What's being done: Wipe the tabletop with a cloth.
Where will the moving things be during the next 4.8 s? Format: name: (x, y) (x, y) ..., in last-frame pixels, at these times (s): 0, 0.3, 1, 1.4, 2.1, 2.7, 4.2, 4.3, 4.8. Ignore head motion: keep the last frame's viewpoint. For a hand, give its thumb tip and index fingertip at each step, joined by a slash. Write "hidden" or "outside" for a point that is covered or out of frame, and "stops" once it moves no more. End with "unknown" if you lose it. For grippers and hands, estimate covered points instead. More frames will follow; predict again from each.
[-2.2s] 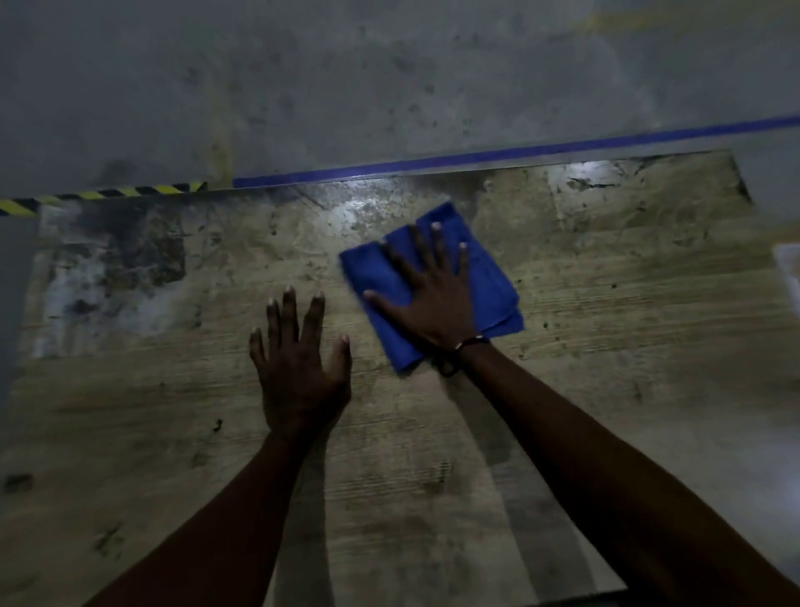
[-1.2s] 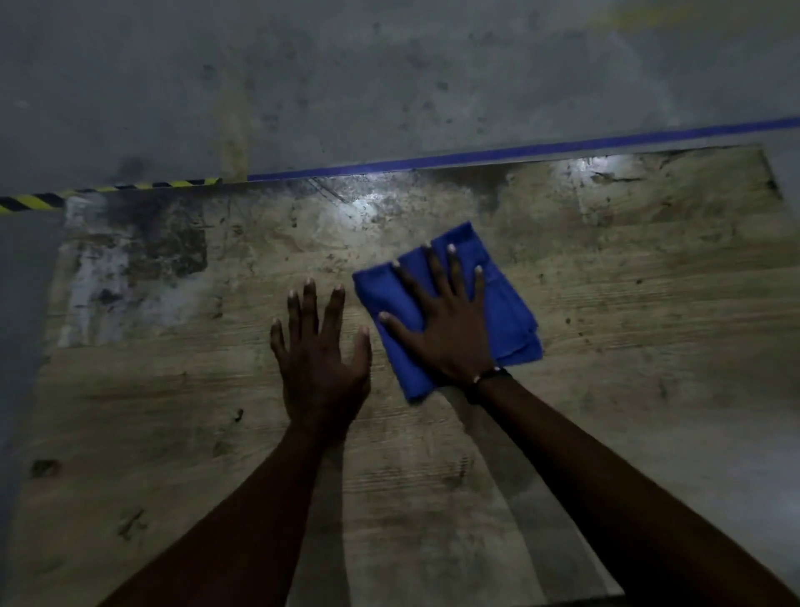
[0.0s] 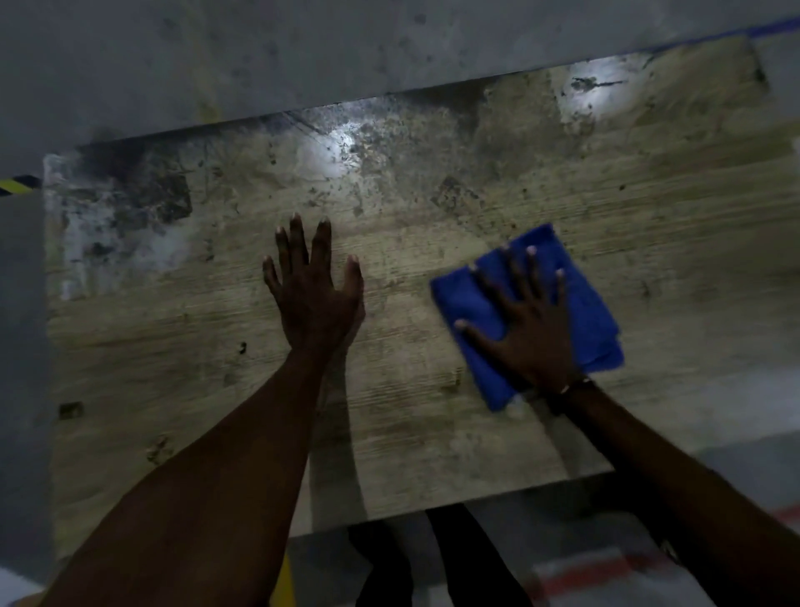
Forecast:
blue folded cloth: (526, 318) (480, 315) (378, 411) (425, 383) (371, 386) (374, 387) (330, 379) stops
left hand: (349, 260)/(320, 223) (351, 261)/(322, 226) (244, 413)/(219, 368) (215, 436)/(180, 394) (193, 436)/(182, 396) (138, 439)/(125, 403) outside outside outside
right hand: (462, 321)/(482, 264) (416, 320)/(444, 264) (292, 468)/(310, 403) (325, 415)/(367, 362) (266, 422)/(296, 364) (248, 429)/(254, 393) outside outside outside

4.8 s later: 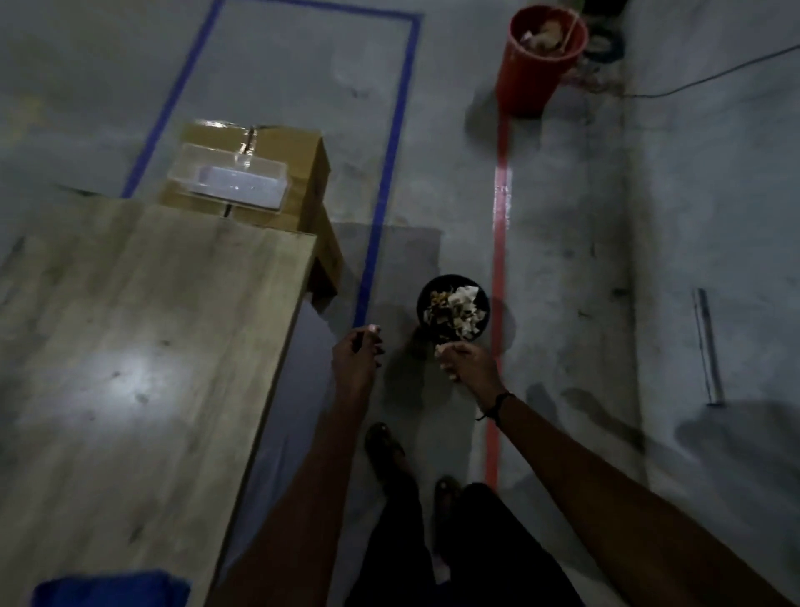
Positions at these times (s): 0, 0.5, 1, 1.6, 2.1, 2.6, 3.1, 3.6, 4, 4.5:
blue folded cloth: (112, 592) (112, 592) (112, 592) (112, 592) (112, 592) (143, 595) (88, 549) (139, 528) (179, 518) (153, 551)
small pale scrap of debris: (442, 349) (460, 328) (459, 330) hidden hidden hidden hidden hidden hidden hidden
left hand: (370, 333)/(380, 334) (399, 323)/(407, 326) (410, 330)/(416, 334) (335, 331)/(348, 331) (88, 585)/(106, 564) outside outside outside outside outside
right hand: (443, 352)/(438, 358) (461, 327)/(461, 328) (459, 322)/(457, 327) (375, 302)/(375, 306) (161, 502)/(161, 501) outside outside outside/(14, 605) outside/(64, 603) outside

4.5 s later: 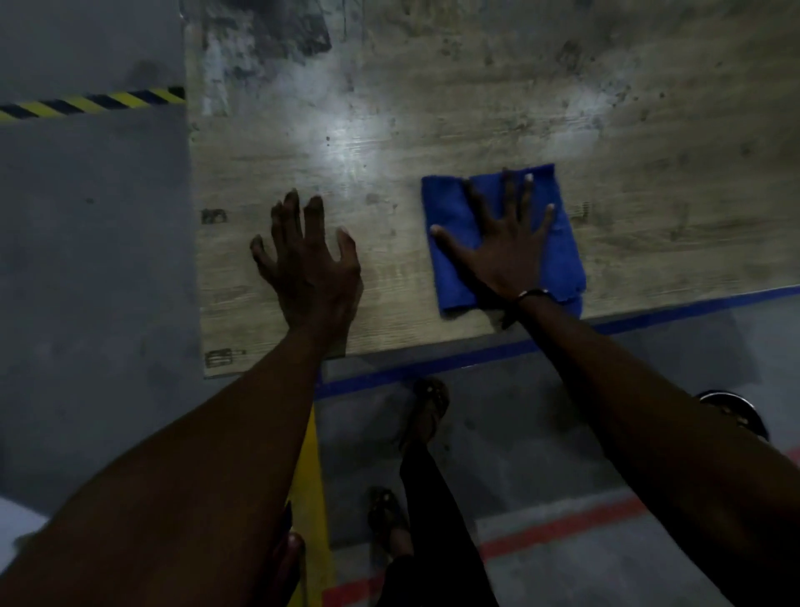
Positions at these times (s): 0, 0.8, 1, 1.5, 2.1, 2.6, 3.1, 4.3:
blue folded cloth: (502, 242) (467, 169) (474, 154) (397, 112) (385, 108) (420, 135) (446, 137) (497, 152)
left hand: (337, 233)/(311, 200) (321, 123)/(294, 85) (311, 98)/(281, 64) (311, 102)/(283, 64) (313, 104)/(282, 62) (312, 103)/(281, 64) (311, 100)/(283, 60) (306, 101)/(281, 69)
right hand: (437, 232)/(470, 180) (401, 124)/(440, 84) (410, 110)/(437, 64) (339, 52)/(358, 7) (320, 43)/outside (359, 74)/(371, 27) (380, 85)/(396, 35) (423, 98)/(459, 59)

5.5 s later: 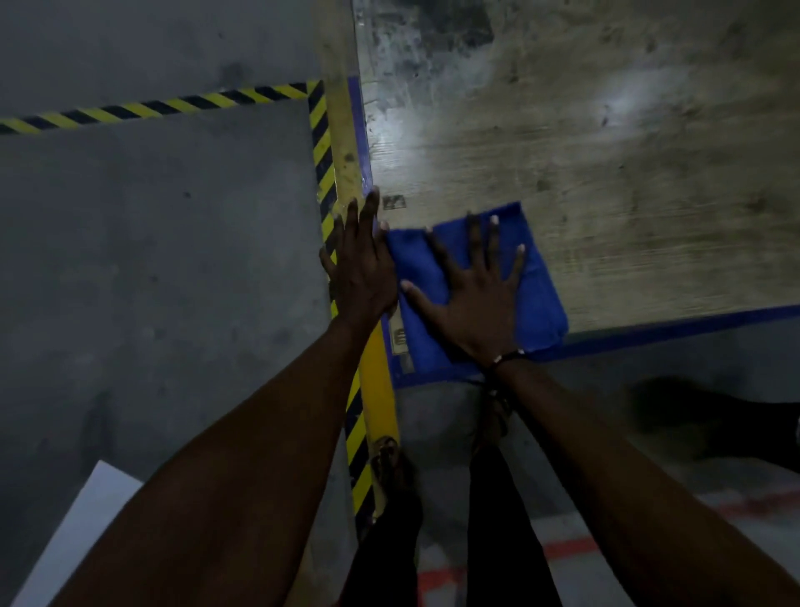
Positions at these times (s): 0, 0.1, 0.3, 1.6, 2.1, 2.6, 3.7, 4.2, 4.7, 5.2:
blue folded cloth: (476, 287) (501, 302) (543, 250) (506, 219) (488, 174) (471, 132) (459, 3) (466, 52) (464, 129) (451, 281)
right hand: (408, 286)/(437, 228) (436, 302)/(465, 243) (481, 225)/(524, 182) (440, 200)/(483, 151) unknown

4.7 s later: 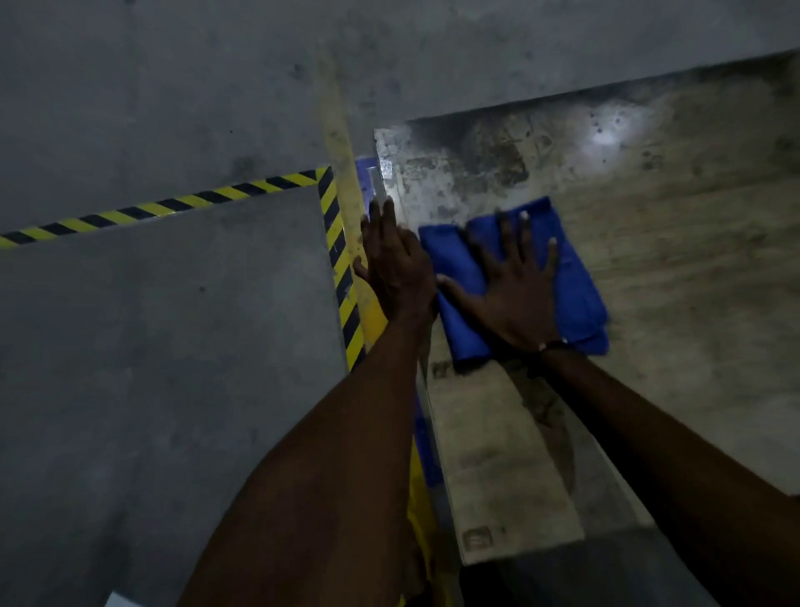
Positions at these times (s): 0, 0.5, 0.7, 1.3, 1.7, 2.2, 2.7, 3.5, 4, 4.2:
blue folded cloth: (514, 283) (526, 478) (496, 375) (484, 274) (490, 212) (480, 164) (539, 189) (562, 281) (578, 350) (684, 380)
left hand: (401, 231)/(389, 204) (369, 355)/(370, 324) (371, 375)/(369, 343) (386, 293)/(385, 265) (414, 228)/(401, 200) (425, 236)/(400, 198) (426, 237)/(400, 202) (426, 237)/(417, 209) (430, 250)/(416, 218) (431, 250)/(417, 221)
right hand: (445, 279)/(473, 223) (448, 474)/(481, 402) (420, 375)/(453, 310) (415, 272)/(442, 219) (423, 212)/(447, 162) (419, 173)/(432, 125) (478, 193)/(494, 146) (495, 278)/(514, 226) (506, 349)/(524, 289) (600, 374)/(621, 315)

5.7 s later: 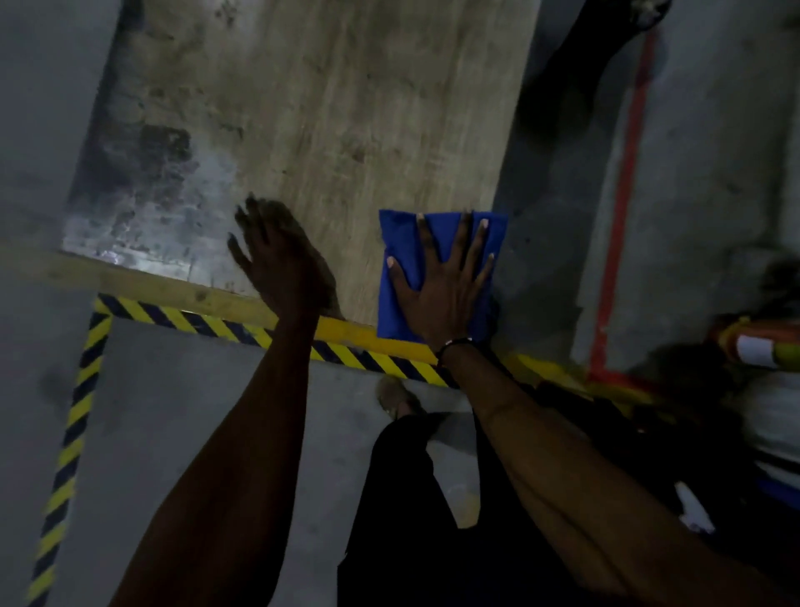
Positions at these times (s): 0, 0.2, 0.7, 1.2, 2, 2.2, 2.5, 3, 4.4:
blue folded cloth: (439, 275) (438, 288) (460, 195) (456, 217) (493, 55) (473, 150) (484, 94) (486, 92) outside
left hand: (278, 231)/(259, 203) (358, 202)/(355, 172) (371, 192)/(365, 162) (371, 192)/(365, 161) (440, 50)/(429, 22) (442, 48)/(432, 18) (441, 47)/(431, 19) (439, 49)/(427, 19) outside
right hand: (394, 258)/(429, 217) (404, 264)/(447, 230) (425, 172)/(475, 139) (422, 190)/(471, 156) (465, 25)/outside (445, 121)/(488, 89) (463, 60)/(503, 41) (459, 61)/(506, 30) outside

